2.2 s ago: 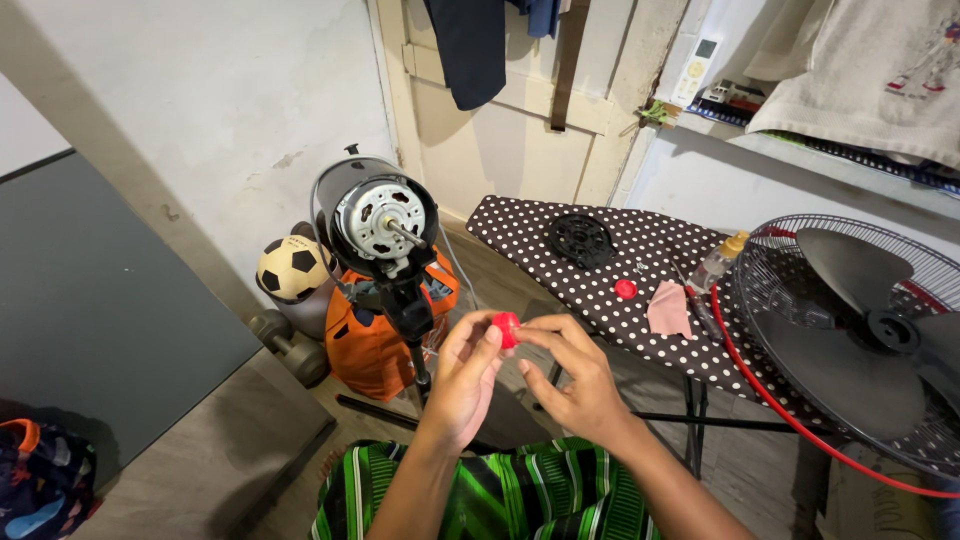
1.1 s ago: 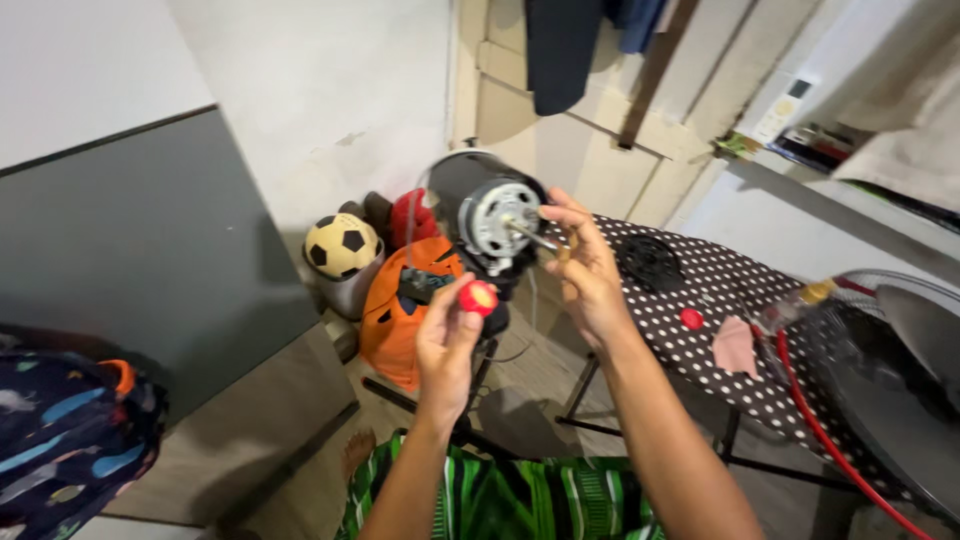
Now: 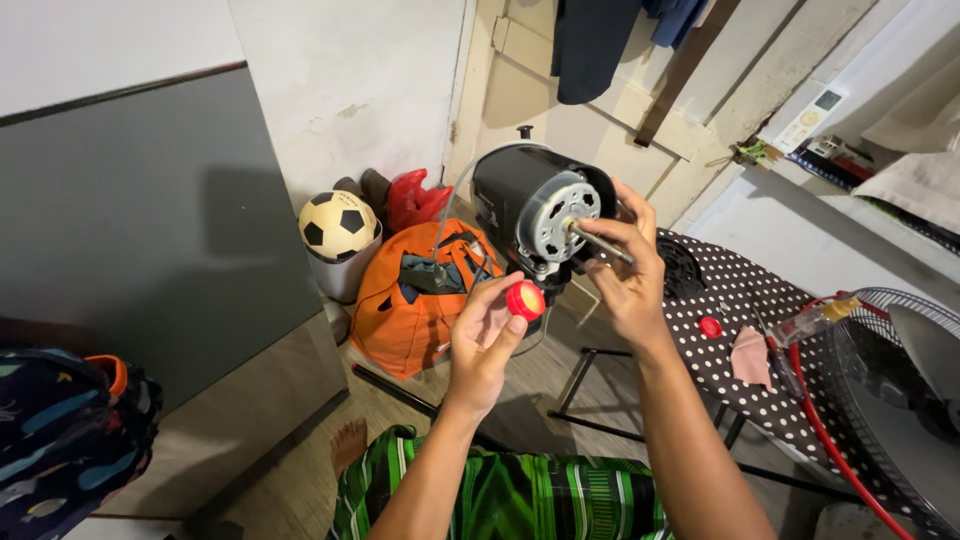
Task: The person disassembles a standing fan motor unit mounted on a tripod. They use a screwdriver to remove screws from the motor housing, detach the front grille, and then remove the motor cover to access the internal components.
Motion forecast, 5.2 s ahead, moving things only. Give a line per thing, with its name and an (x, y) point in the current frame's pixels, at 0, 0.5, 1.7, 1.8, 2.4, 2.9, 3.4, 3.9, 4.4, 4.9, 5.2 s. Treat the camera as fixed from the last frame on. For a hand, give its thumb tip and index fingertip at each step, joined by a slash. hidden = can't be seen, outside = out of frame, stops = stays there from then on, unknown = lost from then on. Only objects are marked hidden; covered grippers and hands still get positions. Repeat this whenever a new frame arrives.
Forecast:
small red grease container: (525, 300) (527, 302) (518, 298) (520, 298) (524, 299) (525, 303) (528, 304) (478, 307) (461, 301) (503, 321) (536, 344)
left hand: (523, 317)/(519, 276) (525, 317)/(521, 276) (514, 316)/(513, 274) (516, 315)/(514, 274) (517, 316)/(517, 275) (518, 320)/(520, 279) (524, 322)/(523, 281) (463, 321)/(473, 284) (443, 317)/(456, 272) (488, 345)/(489, 288) (533, 378)/(523, 318)
right hand: (589, 263)/(584, 225) (595, 254)/(583, 226) (566, 289)/(573, 233) (571, 283)/(573, 250) (578, 281)/(590, 229) (614, 259)/(574, 226) (599, 267)/(580, 217) (599, 333)/(598, 270) (585, 298)/(570, 230) (584, 365)/(598, 297) (565, 402)/(561, 346)

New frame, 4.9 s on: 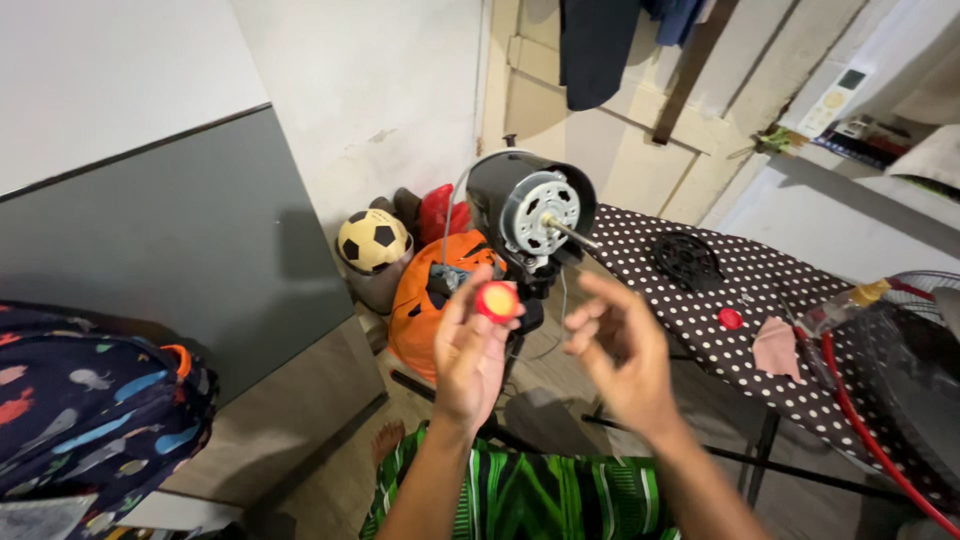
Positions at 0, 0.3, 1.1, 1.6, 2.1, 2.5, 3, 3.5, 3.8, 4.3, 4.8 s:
small red grease container: (498, 301) (527, 320) (513, 308) (481, 184) (520, 147) stops
left hand: (484, 321)/(486, 274) (524, 349)/(515, 298) (520, 330)/(503, 301) (474, 199)/(467, 164) (513, 162)/(510, 124) (510, 161)/(513, 127) (512, 161)/(516, 127) (509, 159)/(515, 128) stops
right hand: (570, 337)/(581, 276) (553, 369)/(541, 316) (618, 354)/(577, 296) (573, 278)/(595, 210) (531, 279)/(552, 228) (520, 278)/(552, 226) (550, 283)/(569, 248) (588, 242)/(565, 211) (583, 238)/(557, 214) (573, 228)/(558, 208) (568, 248)/(564, 212)

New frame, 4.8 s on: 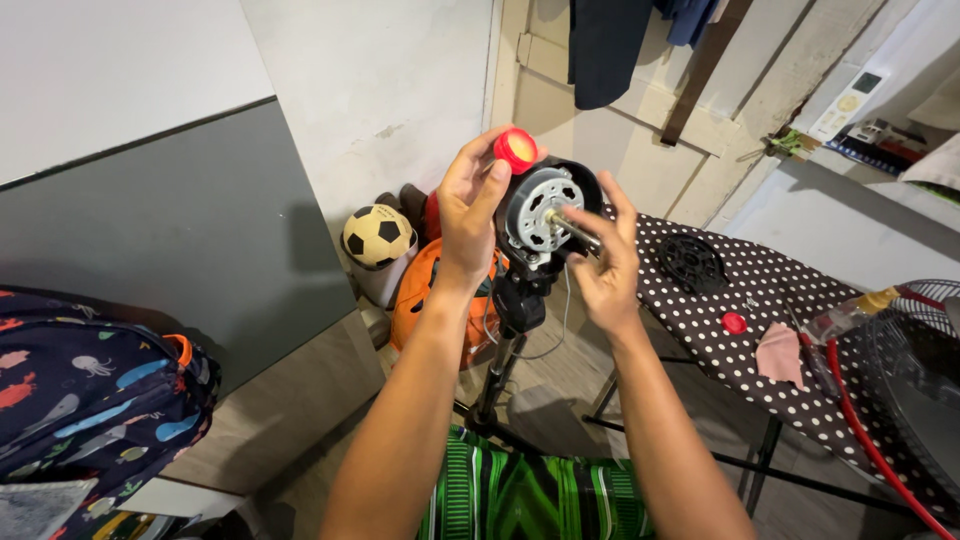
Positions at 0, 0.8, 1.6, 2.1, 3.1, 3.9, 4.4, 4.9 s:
small red grease container: (516, 150) (514, 150) (514, 151) (513, 151) (503, 152) (488, 164) (518, 324) (546, 318)
left hand: (503, 161)/(513, 128) (502, 161)/(511, 128) (502, 161)/(512, 131) (501, 162)/(511, 130) (490, 162)/(501, 132) (472, 182)/(484, 144) (494, 343)/(521, 293) (544, 346)/(540, 303)
right hand: (570, 250)/(567, 214) (561, 265)/(564, 216) (556, 276)/(560, 215) (554, 292)/(566, 236) (571, 301)/(558, 237) (574, 325)/(565, 250) (549, 385)/(537, 327) (586, 390)/(559, 334)

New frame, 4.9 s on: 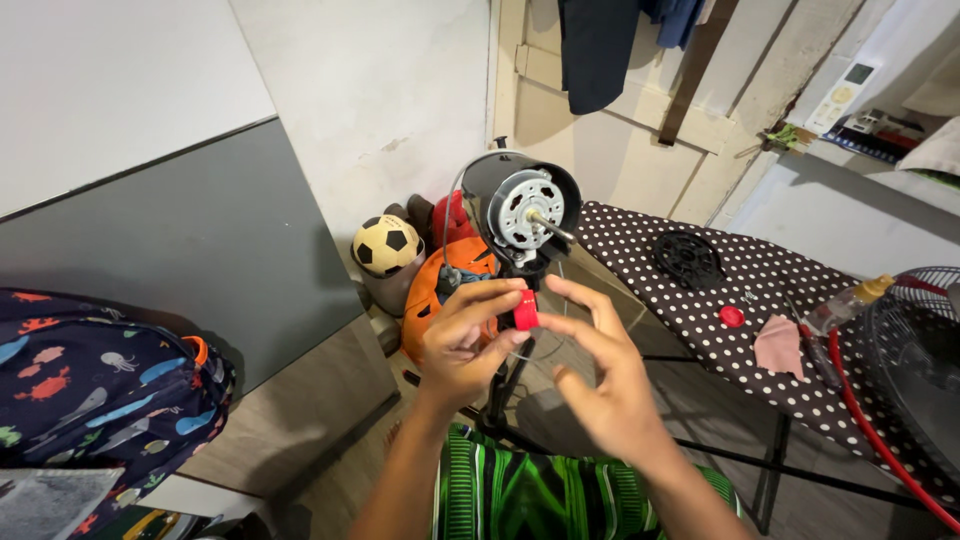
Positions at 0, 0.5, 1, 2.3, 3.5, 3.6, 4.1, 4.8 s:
small red grease container: (525, 309) (448, 213) (483, 170) (485, 173) (479, 172) (477, 172) stops
left hand: (525, 335)/(518, 295) (446, 230)/(435, 195) (474, 185)/(470, 149) (477, 188)/(476, 153) (466, 184)/(475, 150) (464, 184)/(475, 149) (459, 184)/(474, 152) (455, 185)/(466, 152)
right hand: (562, 375)/(535, 322) (626, 284)/(620, 234) (565, 228)/(540, 215) (564, 232)/(537, 209) (518, 263)/(535, 227) (518, 266)/(533, 228) (544, 279)/(584, 240) (584, 211)/(531, 208)

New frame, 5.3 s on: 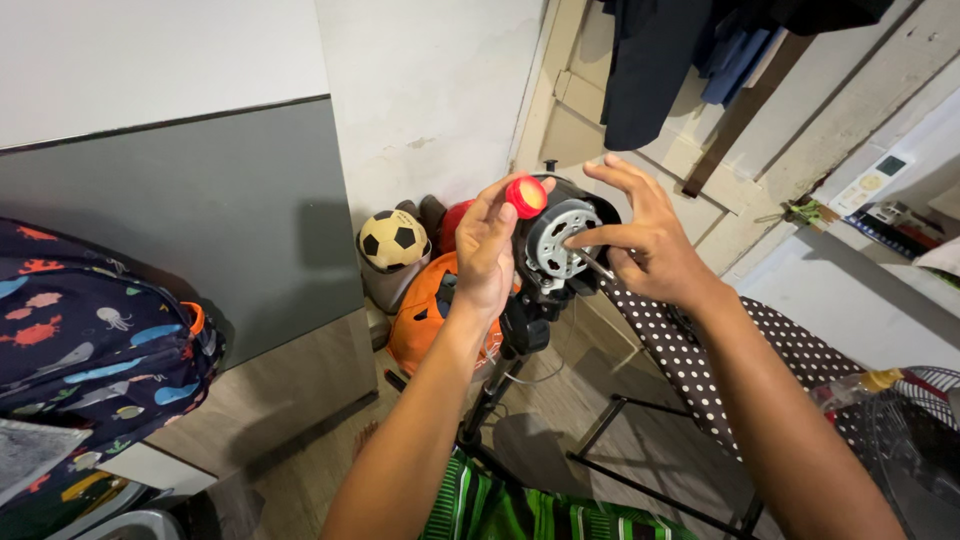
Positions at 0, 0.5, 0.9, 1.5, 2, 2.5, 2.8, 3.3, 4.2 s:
right hand: (626, 253)/(575, 244) (581, 297)/(579, 245) (543, 300)/(566, 257) (577, 315)/(582, 245) (582, 325)/(577, 255) (568, 323)/(575, 255) (581, 311)/(589, 249) (573, 318)/(577, 250) (622, 285)/(583, 246)

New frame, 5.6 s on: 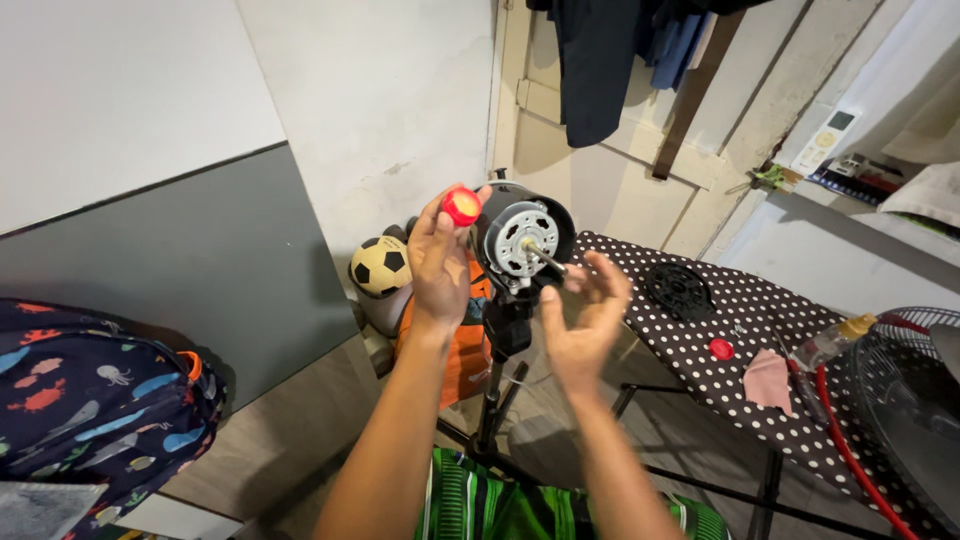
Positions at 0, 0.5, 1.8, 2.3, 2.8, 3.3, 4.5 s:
small red grease container: (461, 207) (440, 235) (680, 326) (701, 337) (734, 338) (734, 338) hidden
left hand: (443, 215)/(460, 187) (422, 245)/(438, 217) (684, 339)/(661, 303) (706, 355)/(690, 314) (723, 370)/(716, 353) (730, 379)/(727, 363) (519, 276)/(538, 202)
right hand: (549, 287)/(598, 252) (555, 280)/(588, 220) (881, 373)/(791, 324) (775, 367)/(839, 327) (822, 384)/(804, 316) (740, 376)/(684, 295) (566, 285)/(589, 240)

